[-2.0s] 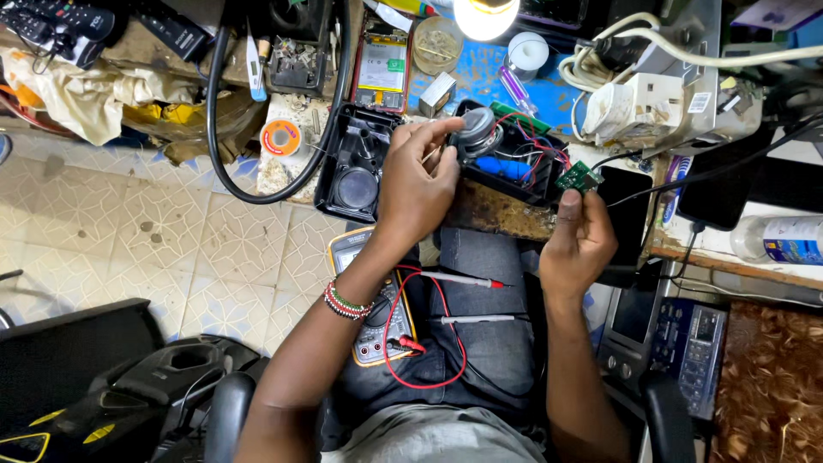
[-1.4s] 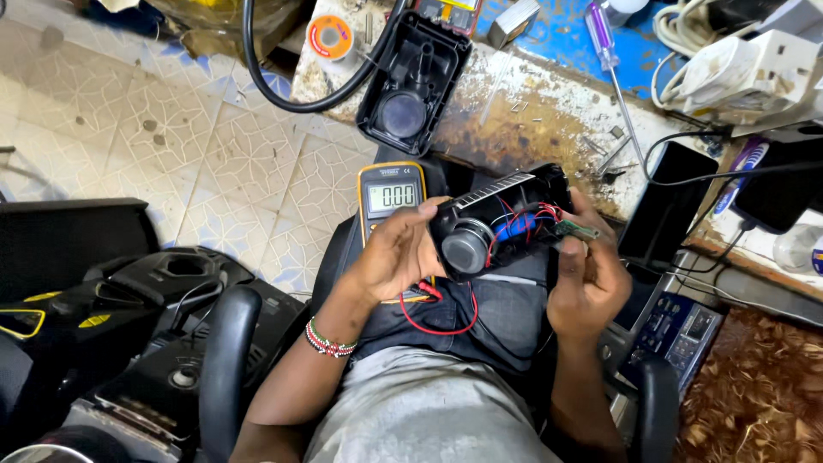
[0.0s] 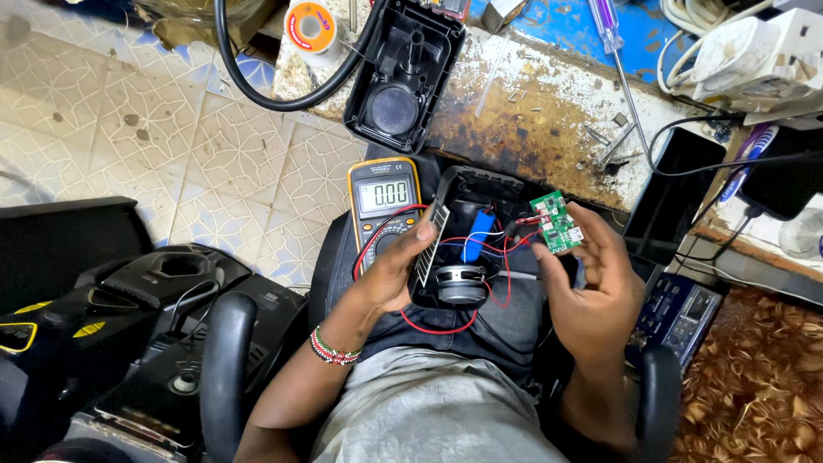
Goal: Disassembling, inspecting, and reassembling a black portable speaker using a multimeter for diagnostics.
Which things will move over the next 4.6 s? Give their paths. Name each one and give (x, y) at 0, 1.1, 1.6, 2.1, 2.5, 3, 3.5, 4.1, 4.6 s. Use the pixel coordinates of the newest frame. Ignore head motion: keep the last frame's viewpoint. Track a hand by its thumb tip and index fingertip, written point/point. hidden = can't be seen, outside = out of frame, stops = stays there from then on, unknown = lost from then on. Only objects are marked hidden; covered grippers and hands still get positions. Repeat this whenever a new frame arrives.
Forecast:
black speaker housing with wiring: (473, 234) (485, 257) (481, 251) (486, 251) (487, 253) (489, 254) (491, 250) (491, 255) (487, 265)
green circuit board: (557, 223) (528, 239) (564, 253) (579, 255) (570, 249) (578, 262) (566, 240) (523, 220) (513, 229)
round speaker driver: (460, 284) (467, 309) (466, 301) (469, 298) (470, 301) (473, 303) (476, 295) (475, 300) (470, 308)
blue cylindrical battery: (477, 237) (491, 267) (489, 252) (489, 251) (491, 254) (495, 256) (493, 247) (493, 253) (491, 264)
left hand: (436, 229)/(465, 194) (462, 255)/(483, 194) (445, 250)/(476, 194) (448, 250)/(472, 195) (452, 249)/(467, 201) (464, 253)/(483, 203) (470, 243)/(485, 200) (461, 239)/(476, 198) (464, 251)/(489, 201)
right hand: (545, 247)/(581, 206) (547, 256)/(550, 247) (563, 292)/(586, 277) (564, 270)/(626, 254) (557, 283)/(604, 260) (573, 291)/(605, 285) (541, 254)/(582, 252) (535, 236)/(537, 219) (529, 240)/(530, 221)

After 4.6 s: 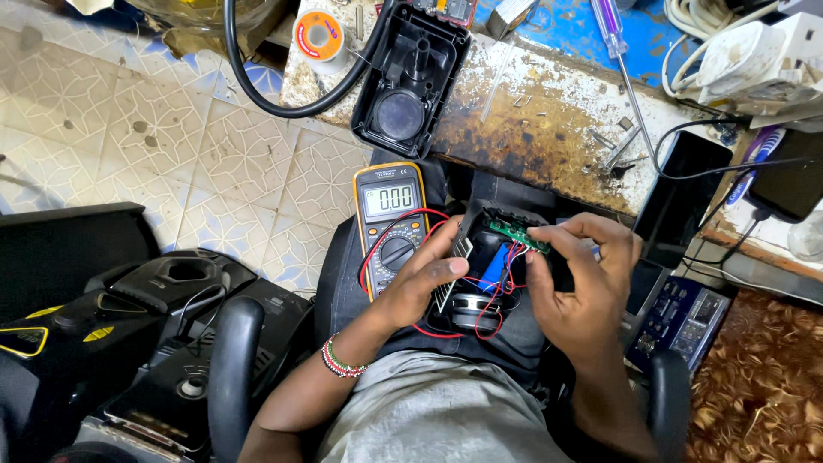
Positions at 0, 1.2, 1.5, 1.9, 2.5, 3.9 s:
green circuit board: (517, 234) (520, 228) (521, 229) (520, 231) (515, 219) (509, 217)
left hand: (468, 256)/(493, 206) (480, 252)/(502, 215) (479, 252)/(502, 217) (479, 254)/(504, 223) (468, 238)/(456, 224) (468, 238)/(473, 217)
right hand: (533, 245)/(534, 227) (548, 235)/(545, 226) (549, 240)/(549, 231) (551, 242)/(552, 236) (562, 230)/(542, 220) (549, 228)/(534, 217)

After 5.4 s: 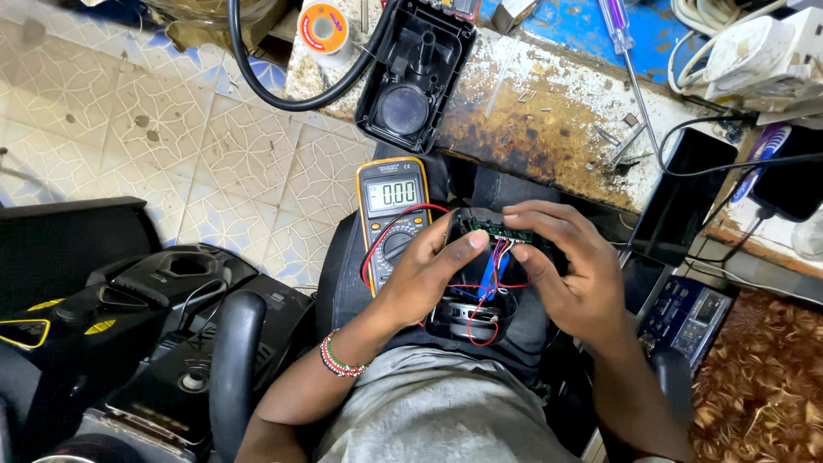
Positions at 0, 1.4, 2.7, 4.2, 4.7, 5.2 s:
green circuit board: (502, 233) (493, 213) (496, 214) (495, 226) (494, 223) (501, 228)
left hand: (475, 234)/(493, 219) (477, 236)/(484, 202) (482, 240)/(493, 209) (495, 257)/(499, 222) (485, 242)/(495, 221) (501, 249)/(494, 231)
right hand: (517, 244)/(509, 215) (480, 277)/(493, 243) (493, 278)/(495, 241) (508, 230)/(516, 234) (508, 234)/(512, 229) (512, 236)/(519, 236)

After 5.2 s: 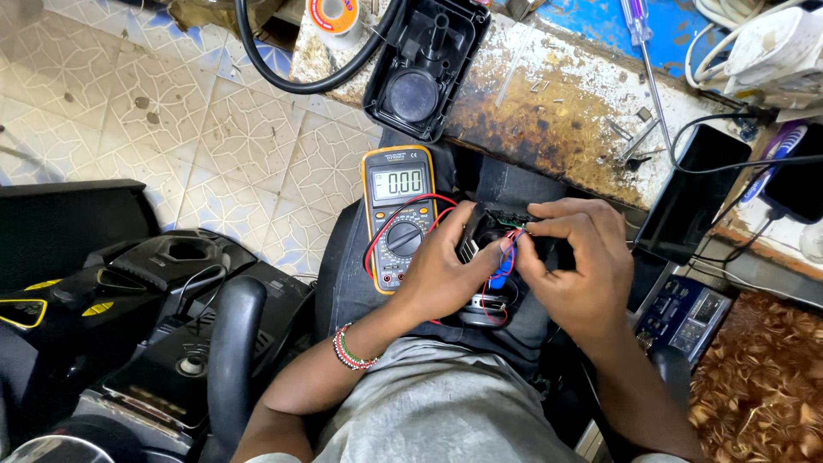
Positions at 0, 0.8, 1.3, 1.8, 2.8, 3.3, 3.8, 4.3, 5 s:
left hand: (511, 241)/(504, 223) (508, 242)/(501, 224) (508, 243)/(500, 226) (505, 238)/(495, 229) (508, 243)/(512, 220) (493, 232)/(498, 233) (499, 237)/(499, 232) (500, 236)/(496, 225) (495, 224)/(502, 224)
right hand: (523, 228)/(530, 229) (521, 230)/(530, 230) (524, 230)/(534, 236) (525, 235)/(529, 228) (522, 230)/(505, 230) (513, 233)/(509, 232) (515, 230)/(510, 237) (514, 230)/(534, 226) (530, 228)/(525, 201)

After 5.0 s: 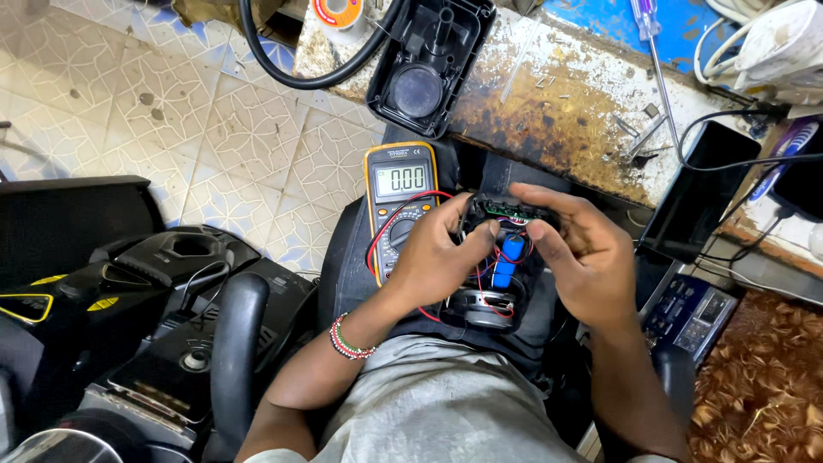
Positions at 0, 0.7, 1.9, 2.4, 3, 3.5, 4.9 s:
black speaker housing with wiring: (496, 262) (477, 227) (464, 194) (455, 192) (468, 206) (450, 186) (460, 189)
green circuit board: (509, 212) (470, 170) (458, 164) (448, 160) (468, 168) (437, 152) (446, 153)
round speaker driver: (489, 309) (485, 272) (507, 238) (493, 239) (489, 260) (532, 252) (493, 266)
blue cylindrical battery: (507, 261) (487, 220) (476, 191) (471, 190) (481, 206) (501, 212) (479, 198)
left hand: (498, 219)/(505, 219) (460, 188)/(466, 192) (449, 178)/(438, 159) (441, 171)/(434, 157) (460, 183)/(453, 178) (430, 171)/(429, 154) (440, 174)/(434, 154)
right hand: (533, 222)/(528, 195) (518, 262)/(558, 192) (479, 252)/(533, 253) (491, 260)/(516, 204) (503, 288)/(483, 235) (507, 278)/(545, 226) (462, 286)/(506, 249)

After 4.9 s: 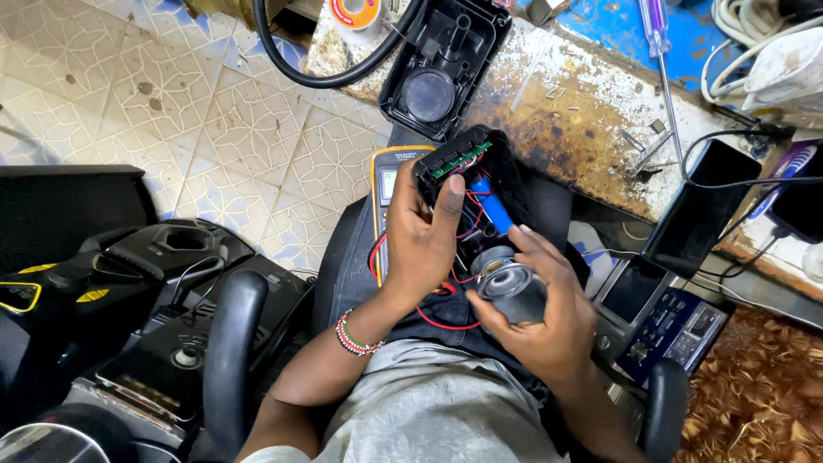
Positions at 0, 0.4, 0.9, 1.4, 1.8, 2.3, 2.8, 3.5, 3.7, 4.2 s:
black speaker housing with wiring: (473, 195) (469, 192) (476, 191) (486, 204) (495, 208) (492, 203) (483, 203) (495, 213) (480, 199) (465, 196)
green circuit board: (460, 159) (436, 148) (437, 148) (472, 177) (495, 197) (488, 187) (467, 174) (475, 171) (467, 171) (462, 171)
round speaker driver: (502, 274) (518, 285) (501, 273) (505, 274) (507, 270) (508, 271) (503, 270) (508, 280) (499, 265) (514, 255)
blue cylindrical battery: (491, 206) (484, 196) (494, 196) (507, 218) (513, 219) (511, 208) (502, 209) (514, 216) (496, 202) (480, 199)
left hand: (454, 180)/(447, 160) (435, 168)/(435, 148) (437, 169)/(437, 147) (466, 191)/(464, 171) (485, 211)/(473, 171) (474, 200)/(464, 165) (454, 188)/(456, 170) (466, 181)/(473, 178) (460, 188)/(455, 165) (454, 191)/(441, 158)
right hand: (469, 293)/(516, 258) (487, 299)/(535, 257) (465, 295)/(520, 245) (524, 248)/(535, 231) (506, 232)/(528, 220) (507, 218)/(524, 219) (541, 222)/(558, 207) (547, 239)/(566, 193) (495, 307)/(523, 242) (504, 279)/(534, 232)

